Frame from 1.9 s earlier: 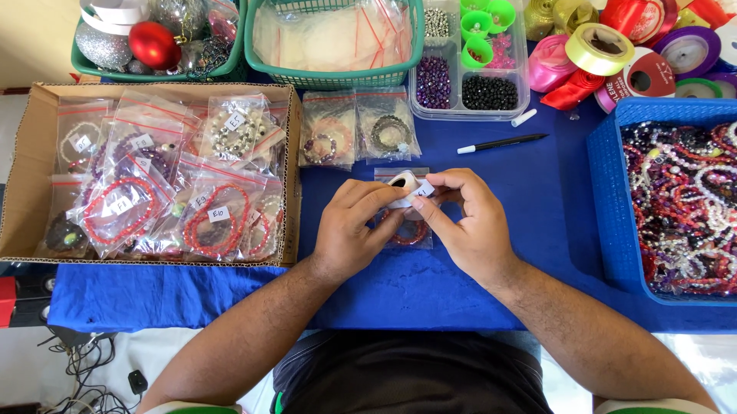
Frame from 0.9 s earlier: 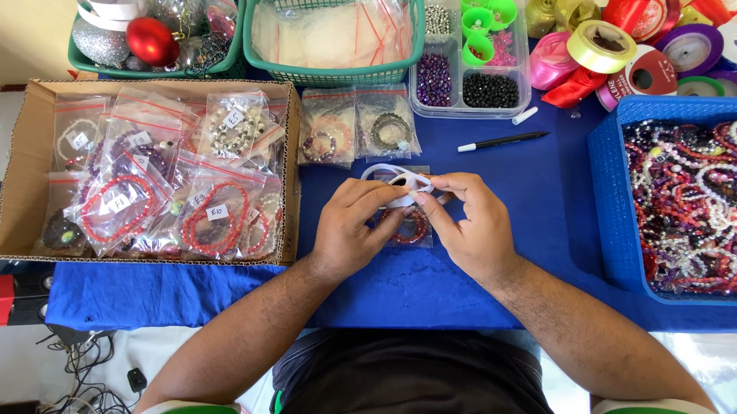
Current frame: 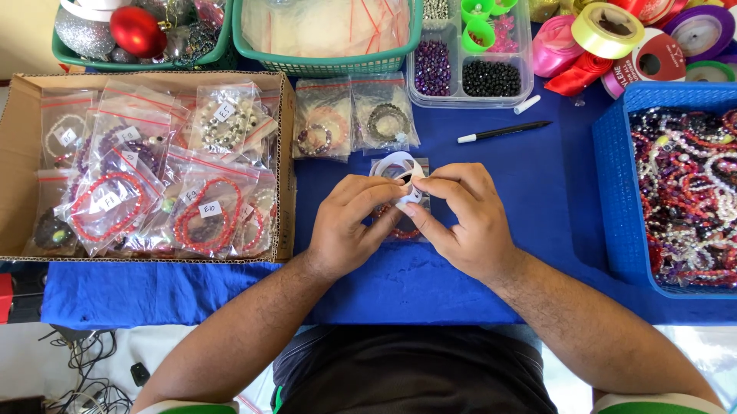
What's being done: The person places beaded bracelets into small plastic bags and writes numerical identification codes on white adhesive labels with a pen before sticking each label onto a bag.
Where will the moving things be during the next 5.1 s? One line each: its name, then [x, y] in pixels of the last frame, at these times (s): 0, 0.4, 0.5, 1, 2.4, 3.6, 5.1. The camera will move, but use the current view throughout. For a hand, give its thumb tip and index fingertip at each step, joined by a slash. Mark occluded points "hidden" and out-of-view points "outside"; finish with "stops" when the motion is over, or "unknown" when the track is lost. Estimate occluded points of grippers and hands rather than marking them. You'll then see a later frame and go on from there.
roll of white adhesive labels: [407, 183] [408, 183] [410, 183] [408, 178] [385, 155] [457, 154] [463, 163]
small bag with red bracelet: [401, 212] [401, 212] [401, 212] [401, 212] [394, 208] [396, 206] [107, 165]
white label marked G1: [413, 194] [413, 197] [416, 196] [447, 177] hidden [397, 213] [102, 164]
left hand: [400, 212]/[403, 189] [402, 212]/[402, 189] [402, 213]/[401, 190] [398, 205]/[397, 180] [376, 181]/[366, 165] [387, 202]/[372, 197] [77, 150]/[27, 126]
right hand: [409, 209]/[418, 184] [416, 202]/[418, 191] [422, 199]/[426, 192] [457, 181]/[470, 171] [396, 233]/[405, 224] [458, 165]/[472, 155] [448, 176]/[456, 170]

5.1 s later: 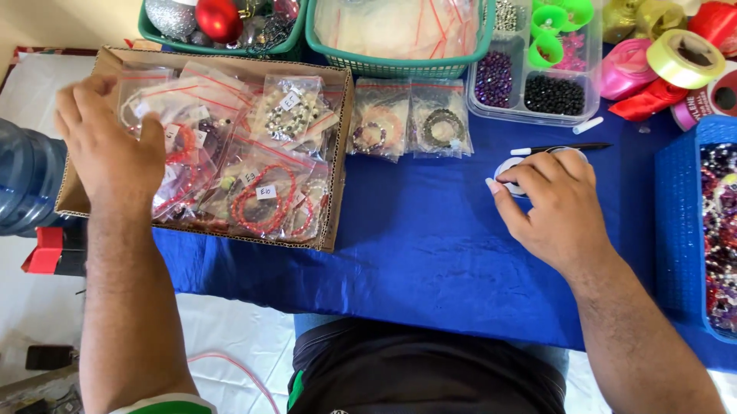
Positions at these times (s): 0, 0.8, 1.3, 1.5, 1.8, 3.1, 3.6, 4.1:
roll of white adhesive labels: [514, 176] [513, 173] [504, 170] [497, 178] [482, 203] [458, 194] stops
black pen with white end: [561, 148] [561, 148] [561, 148] [561, 148] [561, 148] [515, 197] [523, 188] [563, 237]
small bag with black bracelet: [441, 120] [444, 120] [453, 210] [462, 222] stops
left hand: [147, 119]/[110, 91] [429, 158]/[428, 146] [436, 263]/[440, 238] [459, 251]/[458, 210] [466, 220]/[474, 178] [447, 210]/[456, 178] [449, 217]/[460, 188] [446, 211]/[454, 186]
right hand: [496, 187]/[505, 182] [500, 199]/[516, 182] [496, 195]/[508, 177] [493, 197]/[502, 179] [489, 218]/[480, 206] [484, 205]/[499, 189] [492, 195]/[509, 181] [540, 219]/[534, 184]

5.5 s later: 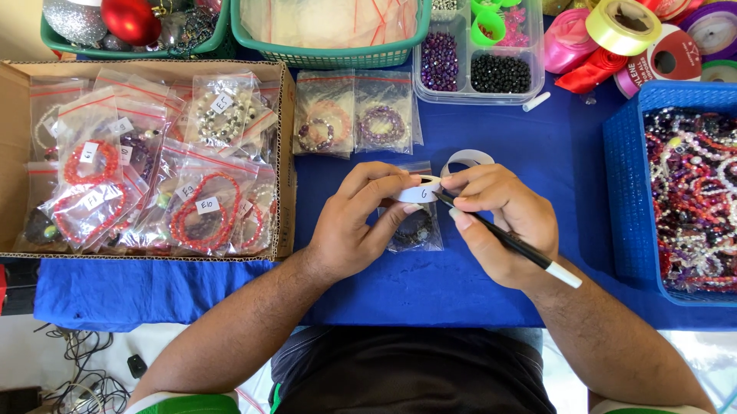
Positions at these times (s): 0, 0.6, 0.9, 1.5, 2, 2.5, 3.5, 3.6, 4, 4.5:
roll of white adhesive labels: [417, 189] [418, 190] [418, 188] [404, 178] [408, 177] [416, 183] [414, 184] stops
black pen with white end: [507, 239] [504, 240] [507, 236] [538, 148] [515, 137] stops
white label marked G2: [424, 194] [425, 195] [426, 193] [418, 179] [421, 181] [427, 188] [429, 190] [429, 191] [432, 188] [426, 182]
left hand: [407, 208]/[415, 180] [409, 208]/[415, 182] [409, 208]/[415, 181] [405, 195]/[404, 169] [407, 198]/[408, 173] stops
right hand: [459, 215]/[465, 211] [456, 215]/[461, 211] [460, 215]/[464, 210] [543, 139]/[549, 116] [495, 147]/[504, 129] [426, 205]/[440, 171] [426, 203]/[433, 172] [426, 204]/[431, 175] [428, 202]/[444, 178] [427, 192]/[437, 180]

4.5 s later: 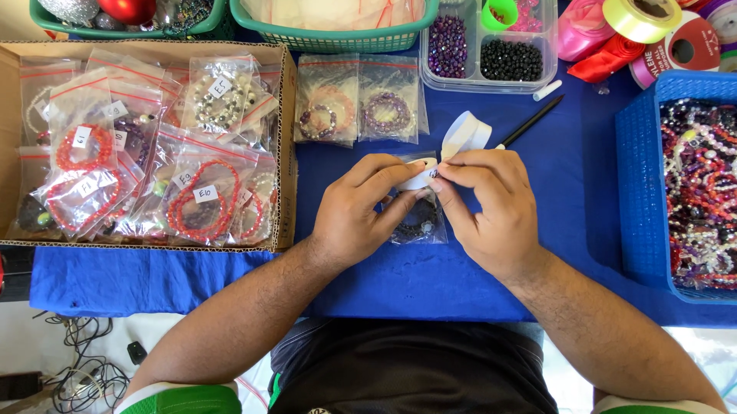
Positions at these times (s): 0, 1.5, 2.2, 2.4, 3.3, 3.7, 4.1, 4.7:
roll of white adhesive labels: [417, 174] [445, 155] [464, 142] stops
small bag with black bracelet: [417, 212] [417, 212] [418, 202] [418, 192] [419, 192] [421, 192] [412, 191] [94, 136]
white label marked G2: [433, 174] hidden hidden [430, 203] [424, 191] [426, 193] [412, 193] [269, 166]
left hand: [419, 198]/[419, 167] [416, 193]/[406, 156] [412, 193]/[398, 188] [407, 179]/[396, 172] [418, 200]/[398, 143] [423, 201]/[401, 141] [403, 196]/[377, 134] [111, 134]/[27, 73]
right hand: [433, 184]/[445, 171] [461, 169]/[477, 143] [454, 185]/[466, 160] [441, 209]/[448, 194] [435, 185]/[442, 171] [438, 183]/[448, 162] [453, 174]/[463, 158] [452, 180]/[461, 163]

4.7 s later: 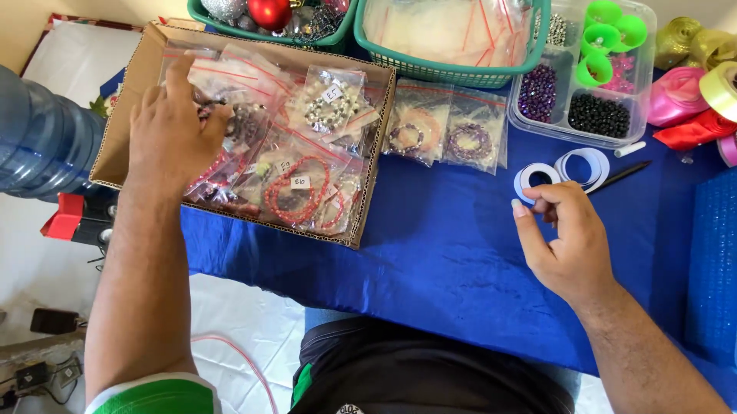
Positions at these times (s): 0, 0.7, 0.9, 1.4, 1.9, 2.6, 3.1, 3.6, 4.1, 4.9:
roll of white adhesive labels: [538, 182] [538, 182] [538, 182] [535, 180] [530, 177] [497, 210] [494, 199] stops
black pen with white end: [610, 181] [610, 181] [610, 181] [610, 181] [610, 181] [610, 181] [601, 182] [594, 184] [664, 169] [569, 259]
small bag with purple bracelet: [472, 132] [472, 132] [472, 132] [475, 143] [480, 234] [484, 243] stops
white label marked G2: [354, 165] [214, 108] stops
left hand: [221, 114]/[179, 53] [414, 159]/[413, 126] [429, 181]/[429, 144] [458, 169]/[454, 165] [493, 289]/[482, 253] [481, 225]/[491, 200] [476, 215]/[484, 190] stops
right hand: [516, 211]/[529, 196] [514, 210]/[520, 198] [525, 201]/[532, 190] [520, 215]/[539, 187] [529, 202]/[533, 188] [518, 219]/[520, 208] [569, 184]/[579, 181] [587, 194]/[593, 179] [638, 157]/[669, 160] [518, 234]/[526, 225]

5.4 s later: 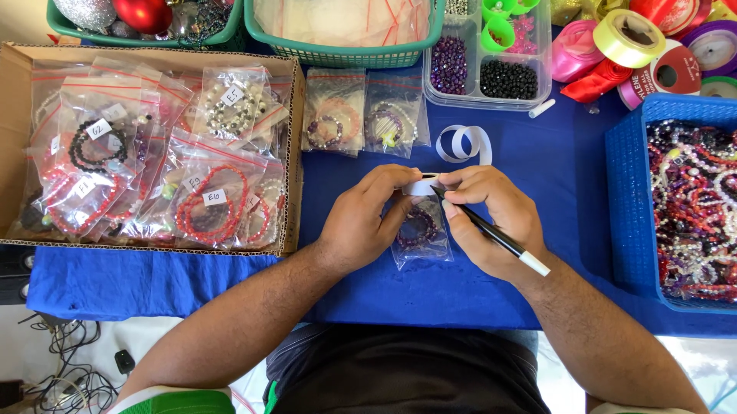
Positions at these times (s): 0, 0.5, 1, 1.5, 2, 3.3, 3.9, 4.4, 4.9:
black pen with white end: [489, 230] [487, 233] [500, 228] [499, 226] [497, 226] [525, 151] [524, 135] stops
right hand: [448, 204]/[457, 198] [446, 211]/[450, 205] [458, 206]/[462, 200] [456, 207]/[460, 199] [454, 203]/[460, 197] [546, 152]/[553, 124] [431, 205]/[444, 165] [437, 199]/[445, 170] [432, 201]/[436, 172]

